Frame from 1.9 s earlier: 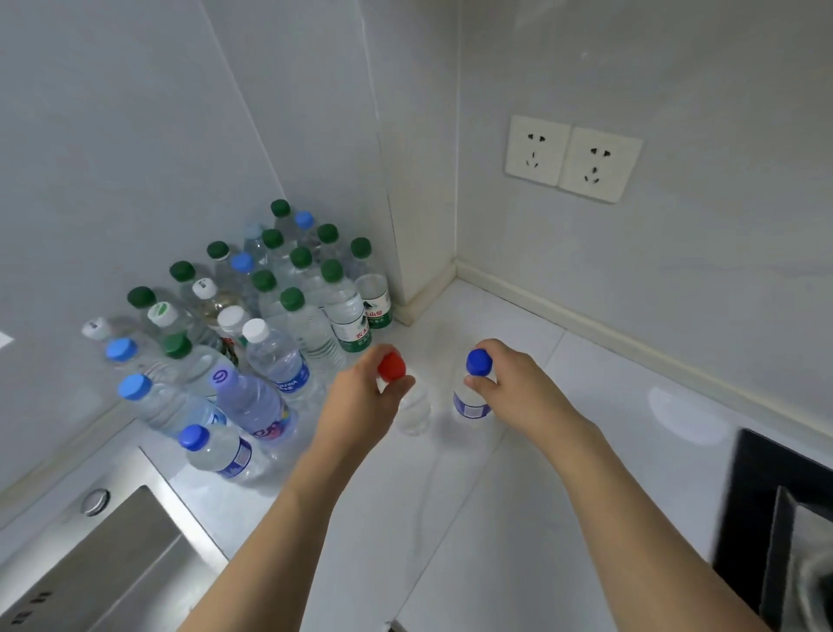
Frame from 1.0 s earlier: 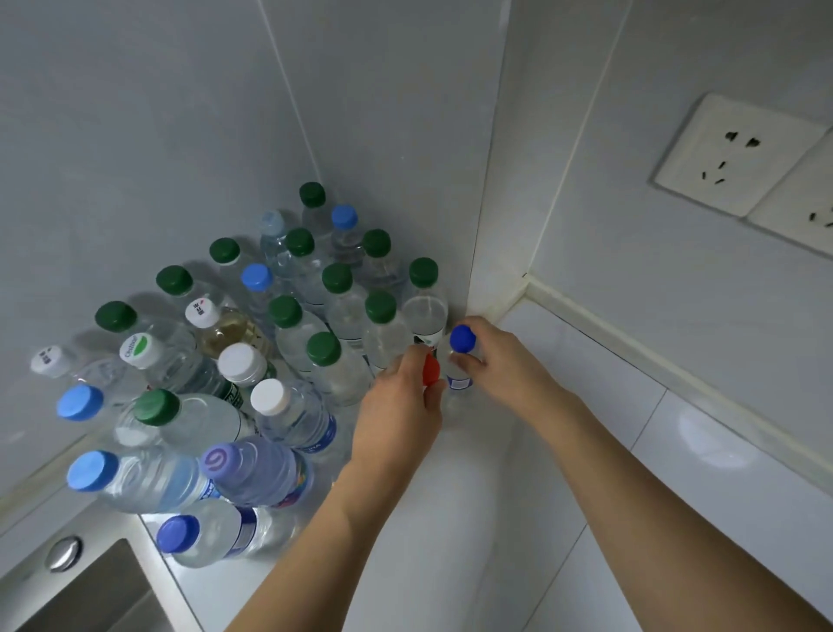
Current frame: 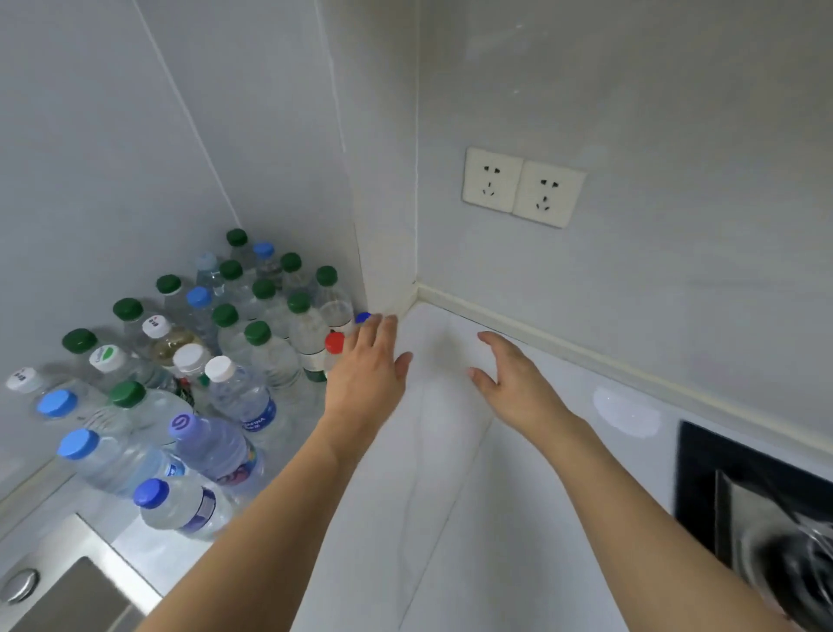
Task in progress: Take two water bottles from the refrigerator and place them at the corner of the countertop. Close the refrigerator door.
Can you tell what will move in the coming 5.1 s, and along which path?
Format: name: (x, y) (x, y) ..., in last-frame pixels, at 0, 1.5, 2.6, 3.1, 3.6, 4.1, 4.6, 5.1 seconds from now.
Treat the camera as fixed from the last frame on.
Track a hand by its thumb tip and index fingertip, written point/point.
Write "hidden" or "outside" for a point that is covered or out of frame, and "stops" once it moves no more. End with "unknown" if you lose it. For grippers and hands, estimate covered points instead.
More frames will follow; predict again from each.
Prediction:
left hand: (408, 348)/(389, 314) outside unknown

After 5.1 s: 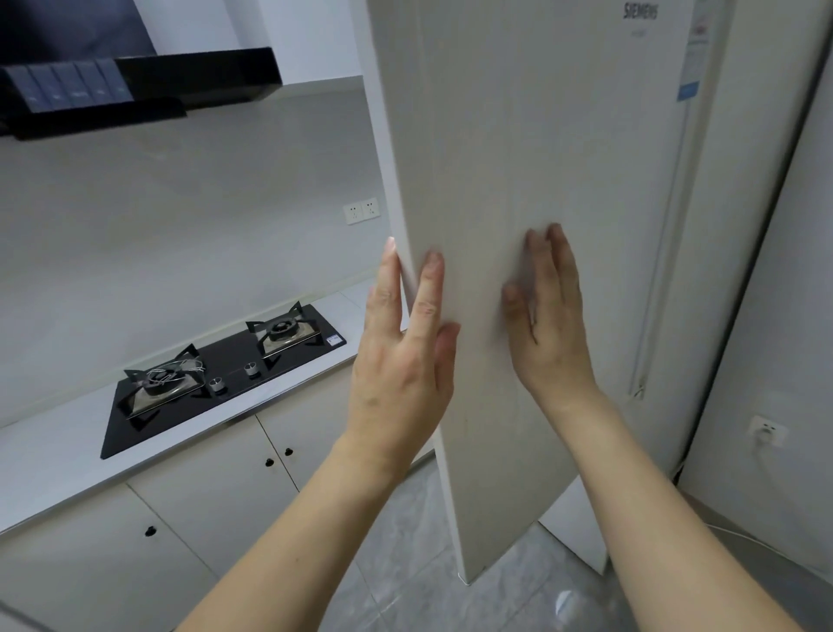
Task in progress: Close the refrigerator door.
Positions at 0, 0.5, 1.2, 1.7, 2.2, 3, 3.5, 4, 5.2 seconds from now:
white refrigerator door: (540, 248) (511, 231) (500, 214) (496, 213) (494, 206) (498, 198) (507, 193) (529, 187) (571, 183)
left hand: (447, 320)/(426, 256) (393, 300)/(376, 240) (376, 263)/(343, 217) (377, 253)/(346, 210) (376, 241)/(348, 202) (391, 223)/(361, 189) (406, 208)/(380, 179) (426, 194)/(405, 168) (471, 177)/(456, 156)
right hand: (511, 282)/(537, 229) (455, 265)/(479, 214) (416, 241)/(438, 194) (410, 233)/(427, 191) (412, 222)/(424, 185) (423, 214)/(427, 177) (432, 201)/(435, 168) (447, 192)/(449, 160) (486, 180)/(486, 151)

